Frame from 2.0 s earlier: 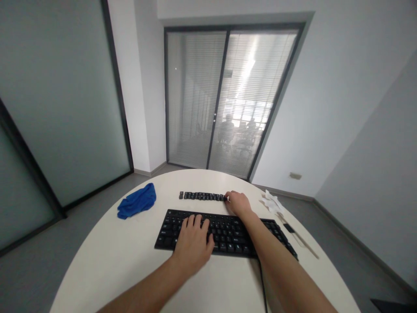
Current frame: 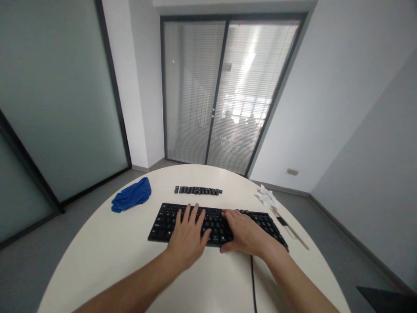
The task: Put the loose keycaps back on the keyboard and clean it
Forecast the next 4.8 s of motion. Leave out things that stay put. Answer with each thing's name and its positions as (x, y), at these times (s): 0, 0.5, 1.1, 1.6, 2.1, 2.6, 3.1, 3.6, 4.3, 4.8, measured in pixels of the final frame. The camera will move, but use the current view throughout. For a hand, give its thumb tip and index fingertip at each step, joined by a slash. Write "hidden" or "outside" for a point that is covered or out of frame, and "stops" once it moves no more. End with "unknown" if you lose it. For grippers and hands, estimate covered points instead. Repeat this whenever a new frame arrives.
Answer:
black keycap: (216, 193) (216, 193) (216, 193) (217, 193) (218, 196) (219, 202) (221, 212) (220, 213) (219, 213) hidden
right hand: (223, 253)/(219, 217) (223, 250)/(219, 221) (225, 206)/(224, 209) (223, 201)/(219, 191) (222, 200)/(219, 194) (221, 203)/(221, 203) (222, 214)/(220, 212) (220, 216)/(218, 215) (221, 215)/(217, 216) (219, 225)/(214, 216)

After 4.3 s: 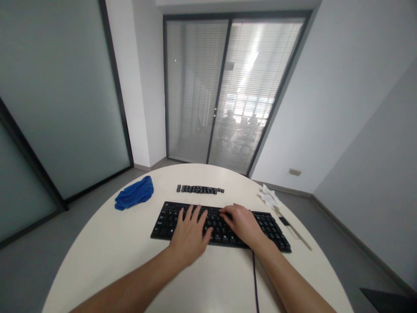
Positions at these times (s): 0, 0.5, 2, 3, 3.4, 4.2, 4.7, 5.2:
black keycap: (214, 192) (214, 192) (214, 192) (217, 211) (216, 210) (216, 212) hidden hidden
right hand: (223, 214)/(219, 215) (221, 224)/(217, 215) (218, 195)/(216, 192) (218, 214)/(216, 211) (218, 213)/(214, 210) (218, 214)/(215, 214) (214, 237)/(214, 211) (214, 250)/(213, 213)

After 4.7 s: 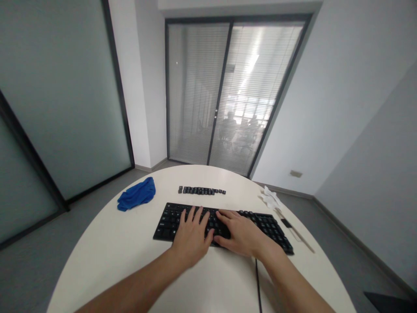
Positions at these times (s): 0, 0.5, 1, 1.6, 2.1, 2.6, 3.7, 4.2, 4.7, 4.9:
black keyboard: (222, 228) (222, 228) (222, 228) (222, 228) (221, 228) (226, 229) (230, 229) stops
black keycap: (212, 193) (212, 193) (212, 193) (212, 194) (216, 195) (218, 211) (218, 213) hidden hidden hidden
left hand: (212, 228)/(209, 213) (212, 228)/(210, 212) (212, 228)/(210, 213) (213, 228)/(206, 210) (195, 216)/(187, 204) stops
right hand: (216, 239)/(216, 212) (216, 252)/(215, 214) (217, 218)/(216, 216) (217, 198)/(214, 190) (219, 197)/(218, 197) (218, 212)/(216, 211) (219, 214)/(216, 215) (213, 256)/(216, 210) stops

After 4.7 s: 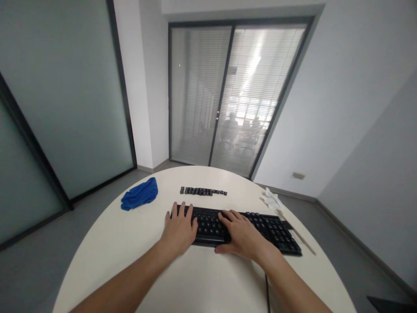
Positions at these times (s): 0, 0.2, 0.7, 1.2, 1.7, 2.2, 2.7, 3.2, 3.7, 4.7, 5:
black keycap: (210, 194) (210, 194) (210, 194) (210, 194) (213, 199) (217, 213) (216, 213) hidden hidden hidden hidden
right hand: (217, 252)/(218, 213) (216, 253)/(218, 214) (219, 207)/(220, 211) (214, 197)/(212, 191) (214, 201)/(213, 200) (215, 215)/(214, 215) (217, 215)/(213, 214) (212, 242)/(211, 212) (213, 254)/(214, 214) unknown

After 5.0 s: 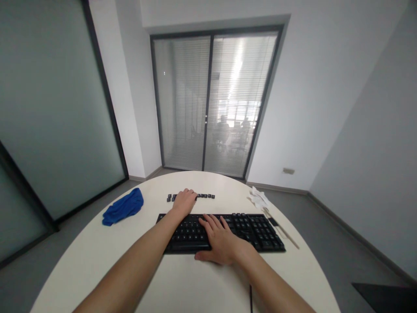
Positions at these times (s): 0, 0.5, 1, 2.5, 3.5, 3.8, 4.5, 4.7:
black keycap: (195, 199) (197, 200) (192, 210) (194, 217) (196, 218) hidden hidden hidden
left hand: (194, 200)/(197, 199) (196, 200)/(198, 201) (191, 213)/(195, 209) (192, 219)/(196, 218) (193, 220)/(198, 218) (189, 217)/(193, 214) (184, 212)/(190, 209) (185, 209)/(189, 207)
right hand: (193, 259)/(200, 219) (193, 259)/(199, 220) (197, 237)/(199, 221) (199, 235)/(198, 221) (199, 236)/(196, 222) (199, 235)/(194, 221) (193, 257)/(194, 222) (193, 257)/(194, 222)

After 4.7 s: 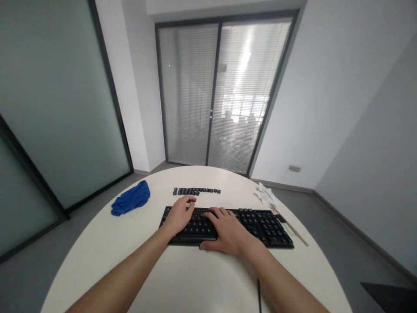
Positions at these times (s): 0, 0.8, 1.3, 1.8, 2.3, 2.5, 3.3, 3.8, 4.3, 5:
black keycap: (197, 193) (198, 194) (201, 195) (194, 210) (196, 212) (196, 212) (196, 213) hidden hidden hidden
left hand: (192, 203)/(196, 201) (198, 194)/(201, 195) (200, 196)/(204, 194) (194, 213)/(198, 210) (194, 213)/(199, 212) (194, 213)/(200, 212) (195, 214)/(199, 211) (193, 214)/(198, 212) (192, 205)/(195, 203) (195, 194)/(199, 195)
right hand: (201, 249)/(202, 216) (206, 244)/(203, 216) (205, 245)/(203, 217) (205, 244)/(203, 216) (206, 244)/(203, 216) (204, 240)/(202, 216) (202, 239)/(197, 214) (199, 248)/(197, 215) stops

